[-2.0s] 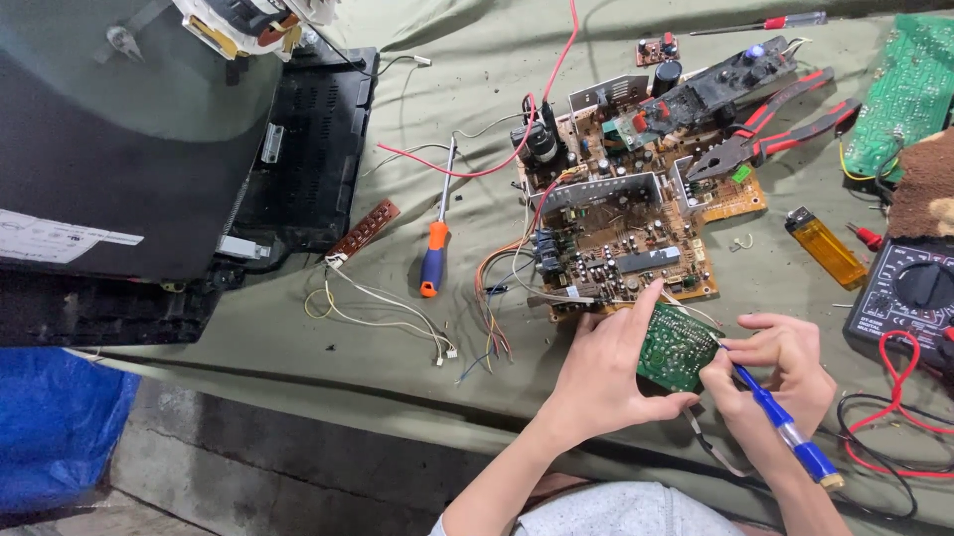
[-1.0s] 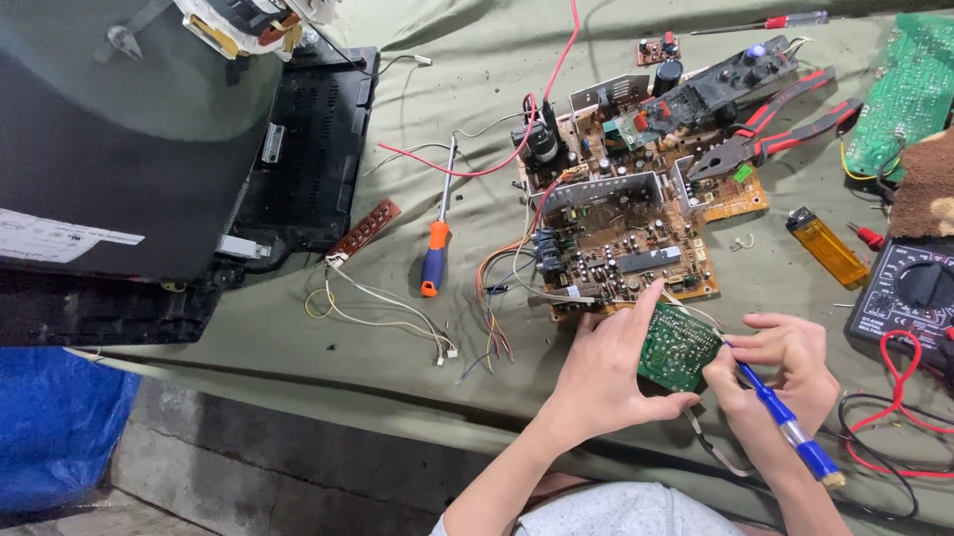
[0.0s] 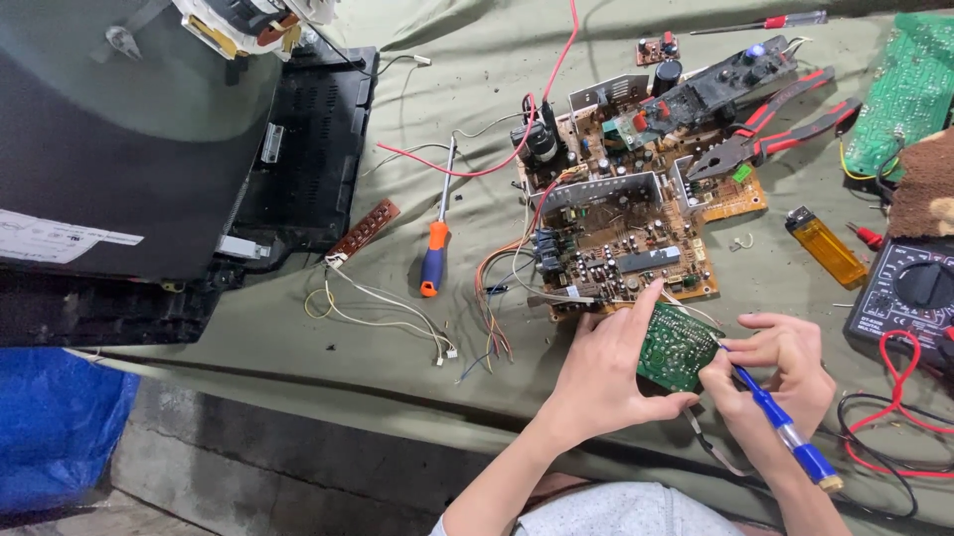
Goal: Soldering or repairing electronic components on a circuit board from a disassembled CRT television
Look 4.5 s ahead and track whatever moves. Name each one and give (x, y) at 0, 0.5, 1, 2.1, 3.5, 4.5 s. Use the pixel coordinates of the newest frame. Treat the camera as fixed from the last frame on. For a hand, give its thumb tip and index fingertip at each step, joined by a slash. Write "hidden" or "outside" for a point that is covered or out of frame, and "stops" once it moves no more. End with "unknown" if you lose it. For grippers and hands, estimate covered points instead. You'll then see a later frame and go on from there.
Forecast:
blue pen-shaped tool: (777, 417) (777, 416) (780, 415) (795, 416) (807, 392) (801, 389)
small green circuit board: (678, 347) (678, 347) (678, 348) (681, 355) (683, 359) (691, 372)
left hand: (690, 403)/(659, 284) (692, 402)/(660, 284) (692, 403)/(660, 284) (694, 414)/(662, 287) (695, 419)/(663, 288) (709, 435)/(669, 289)

